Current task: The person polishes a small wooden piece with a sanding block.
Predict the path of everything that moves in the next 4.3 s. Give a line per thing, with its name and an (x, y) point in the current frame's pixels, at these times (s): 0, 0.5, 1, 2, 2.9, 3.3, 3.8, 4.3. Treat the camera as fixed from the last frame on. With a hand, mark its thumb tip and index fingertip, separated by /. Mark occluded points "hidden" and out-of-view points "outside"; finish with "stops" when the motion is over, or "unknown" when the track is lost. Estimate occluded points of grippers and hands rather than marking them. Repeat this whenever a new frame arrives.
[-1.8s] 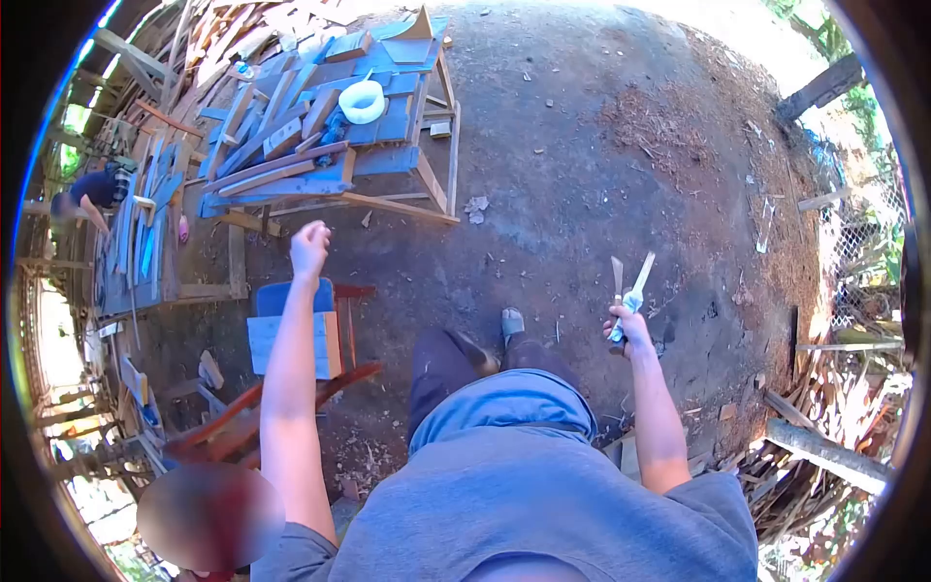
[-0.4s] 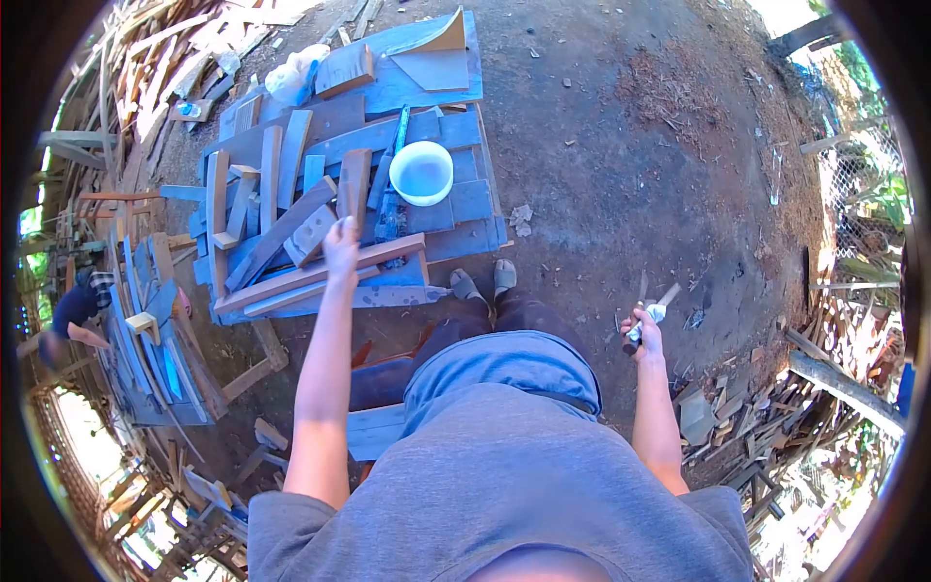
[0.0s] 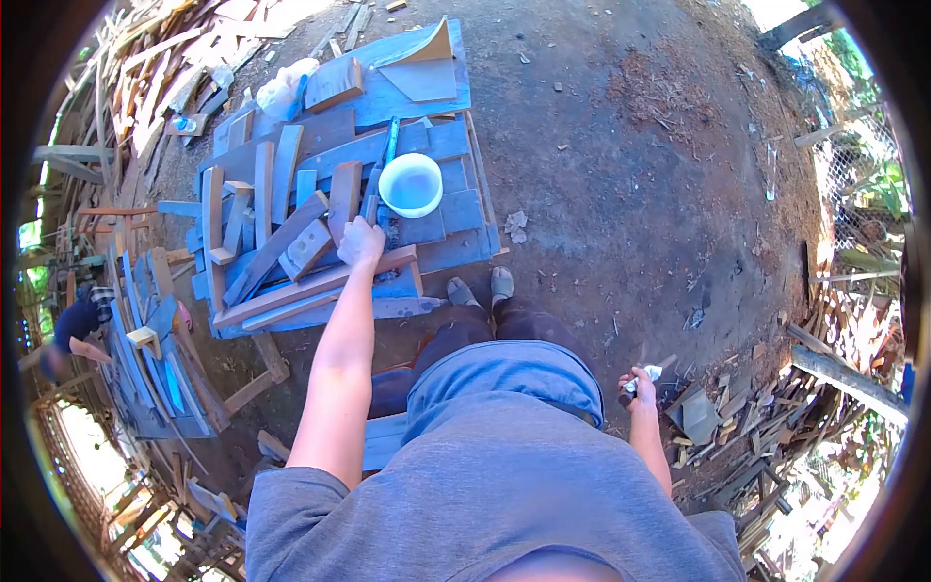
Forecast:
file with white cloth-wrapped handle: (650, 374) (661, 344) (653, 346) (630, 306) (534, 426) (539, 402) (558, 346) (577, 358)
wide file with dark wooden handle: (639, 374) (648, 339) (642, 341) (615, 299) (519, 413) (523, 392) (543, 338) (564, 349)
small wooden stick: (370, 208) (371, 204) (285, 262) (173, 354) (300, 162) (289, 182) (301, 204) (362, 190)
left hand: (376, 226)/(363, 227) (380, 219)/(372, 222) (288, 252)/(290, 263) (176, 345)/(184, 346) (294, 176)/(288, 174) (290, 194)/(297, 199) (307, 214)/(308, 219) (372, 240)/(355, 224)
right hand: (632, 366)/(634, 370) (642, 340)/(643, 343) (634, 340)/(635, 343) (606, 303)/(609, 303) (513, 411)/(514, 413) (517, 392)/(518, 396) (534, 341)/(538, 342) (555, 351)/(556, 353)

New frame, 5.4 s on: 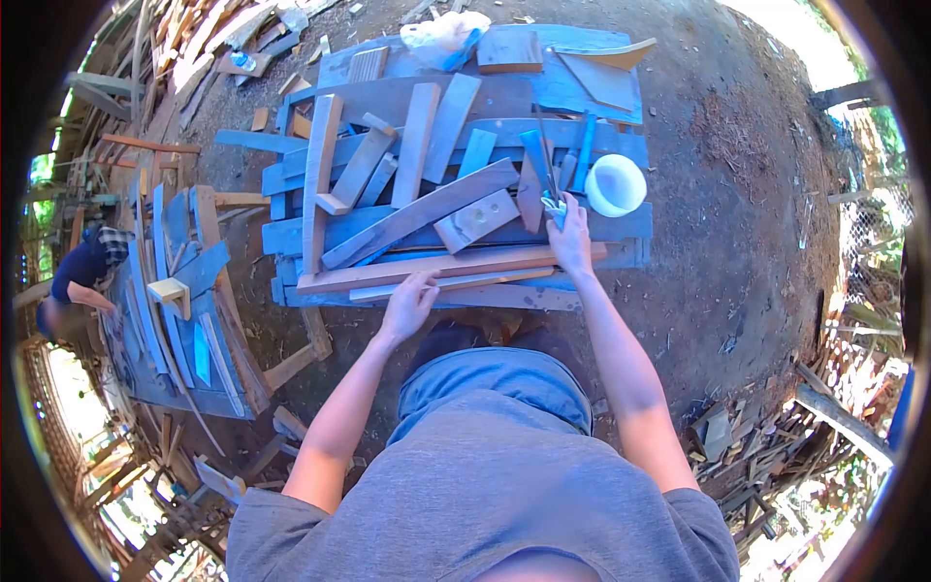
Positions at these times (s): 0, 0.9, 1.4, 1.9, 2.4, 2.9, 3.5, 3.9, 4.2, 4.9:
file with white cloth-wrapped handle: (551, 192) (524, 238) (506, 185) (508, 196) stops
small wooden stick: (566, 170) (566, 170) (566, 170) (566, 170) (566, 170) (557, 179) (562, 164) (533, 185) (504, 197) (566, 187)
long curved dark wooden piece: (422, 212) (435, 208) (333, 220) (345, 200) stops
left hand: (434, 292)/(438, 273) (370, 252)/(364, 235) (344, 271)/(327, 262) (352, 273)/(320, 243) (376, 258)/(360, 220) (560, 174)/(560, 163) (562, 137)/(561, 137) (502, 151)/(511, 146) (460, 166)/(471, 156) (462, 183)/(468, 173)
right hand: (551, 221)/(567, 191) (526, 258)/(541, 234) (501, 223)/(532, 197) (578, 225)/(594, 216) (567, 222)/(578, 205) (578, 236)/(585, 212) (595, 243)/(602, 218) (551, 203)/(554, 185) (509, 220)/(517, 196) (561, 202)/(575, 195)

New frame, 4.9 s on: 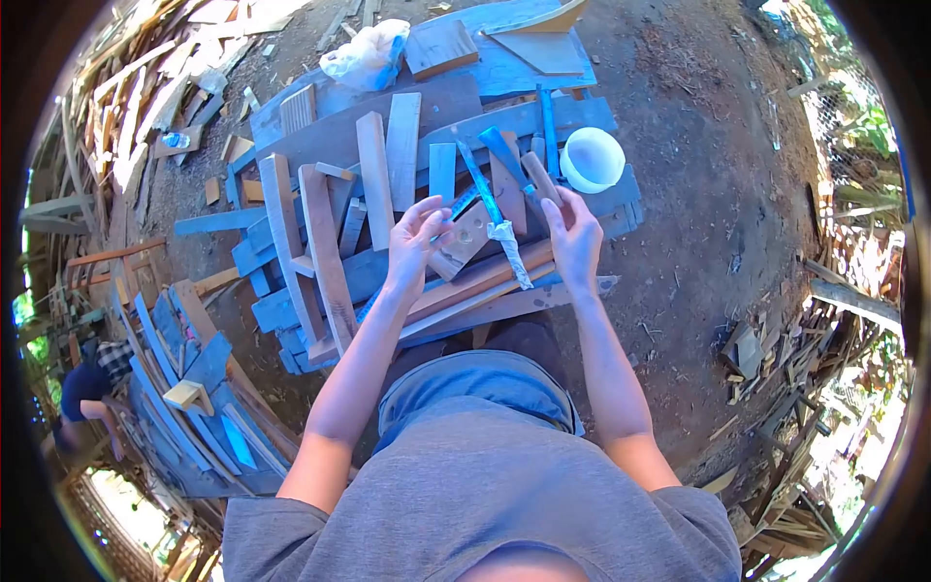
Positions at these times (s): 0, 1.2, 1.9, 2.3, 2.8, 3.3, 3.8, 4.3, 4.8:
light tan wooden slat: (374, 180) (374, 180) (371, 171) (362, 196) (419, 205) (436, 282) (393, 246) (403, 242) (383, 252)
left hand: (437, 213)/(439, 198) (404, 235)/(404, 222) (391, 220)/(366, 204) (342, 233)/(373, 224) (381, 275)/(398, 256) (384, 304)/(390, 241) (398, 276)/(428, 268) (383, 258)/(415, 263) (363, 272)/(394, 271)

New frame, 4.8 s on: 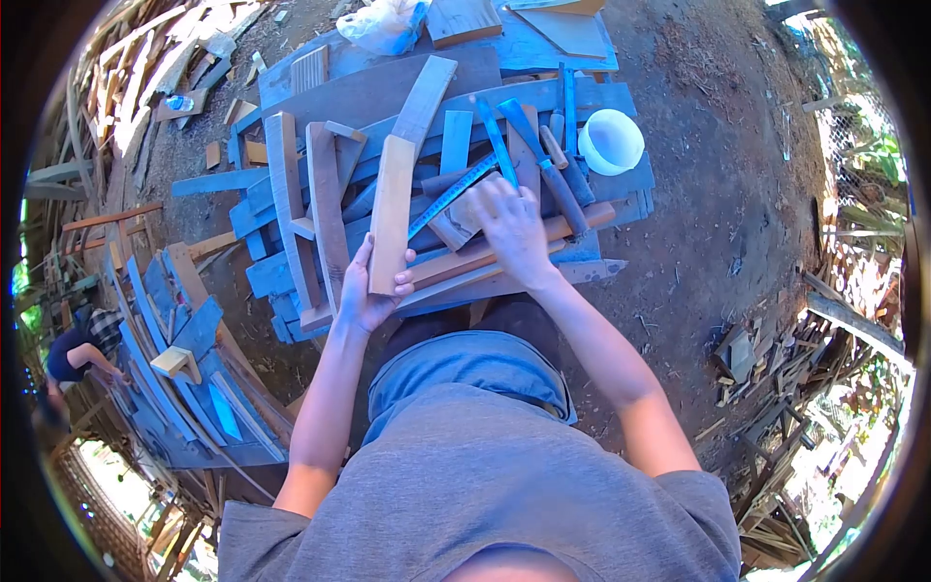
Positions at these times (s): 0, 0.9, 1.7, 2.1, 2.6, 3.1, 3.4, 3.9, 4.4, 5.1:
wide file with dark wooden handle: (544, 163) (544, 163) (544, 163) (544, 163) (544, 163) (544, 162) (555, 167) (515, 282) (519, 272) (558, 230)
light tan wooden slat: (391, 215) (332, 249) (317, 241) (309, 250) (331, 245) (440, 224) (479, 210) (494, 206) stops
wooden block with two holes: (458, 220) (374, 214) (362, 229) (362, 229) (367, 228) (382, 212) stops
narrow chisel with dark handle: (441, 183) (441, 183) (422, 186) (390, 163) (365, 154) stops
left hand: (368, 235)/(401, 236) (313, 280)/(350, 276) (298, 272)/(334, 268) (290, 279)/(330, 275) (309, 279)/(348, 272) (407, 239)/(448, 246) (444, 219)/(485, 233) (470, 216)/(497, 232) (473, 222)/(504, 237) (465, 214)/(502, 221)
right hand: (491, 218)/(476, 191) (419, 213)/(400, 191) (398, 210)/(390, 189) (377, 228)/(353, 219) (378, 214)/(368, 202) (550, 194)/(558, 169) (545, 197)/(561, 172) (509, 312)/(524, 268) (515, 300)/(528, 260) (556, 249)/(564, 218)

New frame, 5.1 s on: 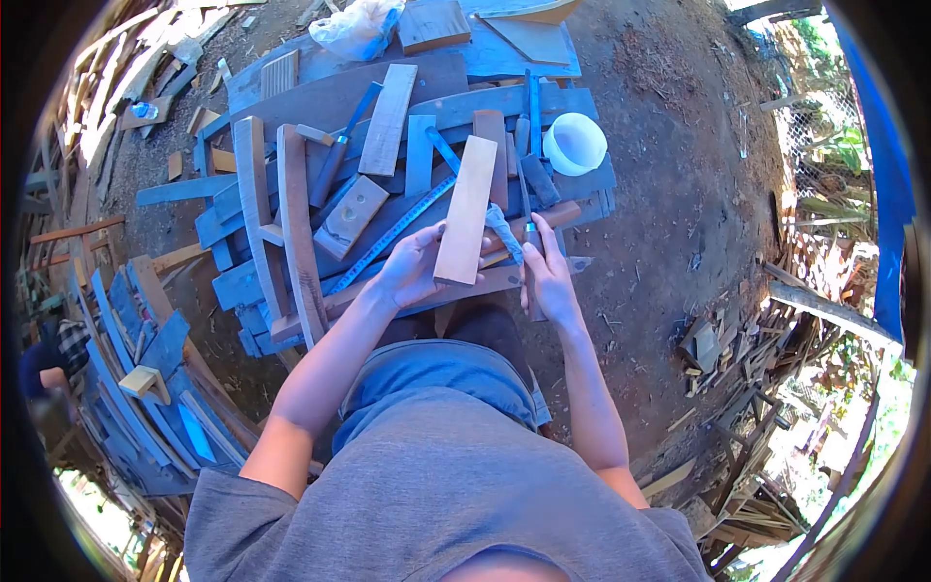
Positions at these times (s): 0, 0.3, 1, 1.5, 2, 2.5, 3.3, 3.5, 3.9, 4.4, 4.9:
wide file with dark wooden handle: (529, 227) (524, 238) (531, 233) (532, 222) (526, 223) (514, 253) (517, 225) (522, 226) (528, 216) (530, 188) (510, 288)
light tan wooden slat: (467, 210) (440, 196) (457, 189) (429, 186) (451, 181) (484, 186) (481, 193) stops
left hand: (440, 214)/(474, 221) (424, 213)/(468, 211) (461, 238)/(449, 196) (414, 208)/(418, 193) (434, 193)/(447, 194) (473, 194)/(473, 176) (473, 201)/(471, 180) (471, 204)/(466, 182) (471, 203)/(463, 180) (469, 191)/(471, 184) (458, 202)/(473, 196)
right hand: (528, 245)/(534, 215) (520, 257)/(528, 227) (524, 254)/(538, 223) (523, 241)/(539, 213) (519, 243)/(529, 215) (510, 277)/(517, 243) (512, 244)/(514, 217) (523, 241)/(519, 215) (527, 230)/(524, 207) (529, 194)/(527, 175) (504, 318)/(511, 272)

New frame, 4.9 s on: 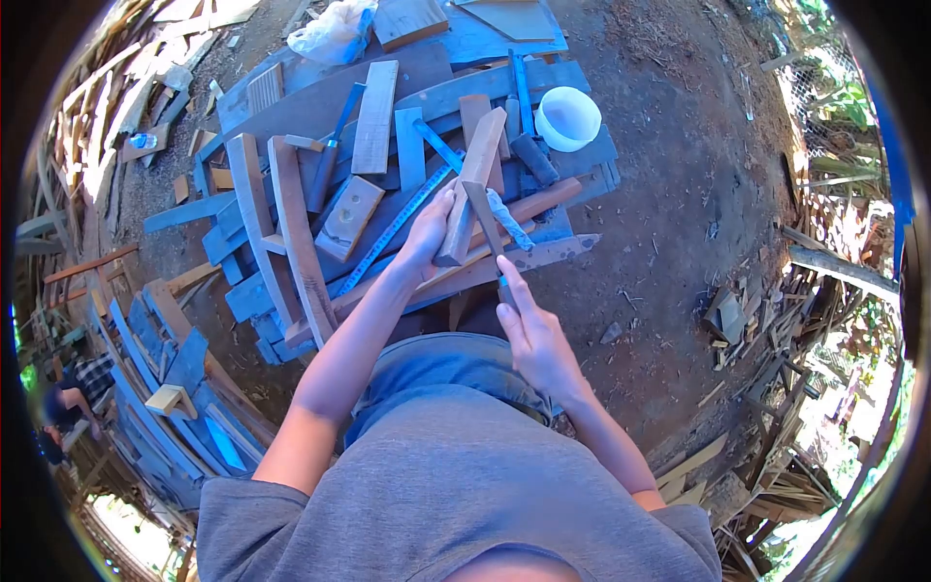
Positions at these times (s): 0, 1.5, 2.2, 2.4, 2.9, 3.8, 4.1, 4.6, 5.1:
file with white cloth-wrapped handle: (490, 198) (490, 198) (490, 198) (490, 198) (490, 198) (501, 157) (505, 173) (462, 210) (482, 168)
wide file with dark wooden handle: (502, 274) (517, 174) (502, 239) (515, 198) (515, 157) (507, 130) stops
light tan wooden slat: (473, 185) (458, 182) (476, 177) (479, 180) (475, 179) (413, 194) (448, 198) (439, 188) (436, 190)
left hand: (449, 191)/(465, 183) (439, 195)/(467, 200) (453, 184)/(483, 197) (457, 186)/(481, 205) (452, 184)/(476, 203) (375, 213)/(416, 228) (420, 200)/(458, 218) (399, 193)/(434, 203) (395, 201)/(424, 204)
right hand: (502, 305)/(506, 257) (524, 184)/(518, 165) (507, 253)/(508, 216) (520, 212)/(515, 189) (513, 169)/(513, 150) (514, 197)/(519, 165) (515, 202)/(514, 175) (471, 241)/(466, 203) (481, 191)/(475, 158)

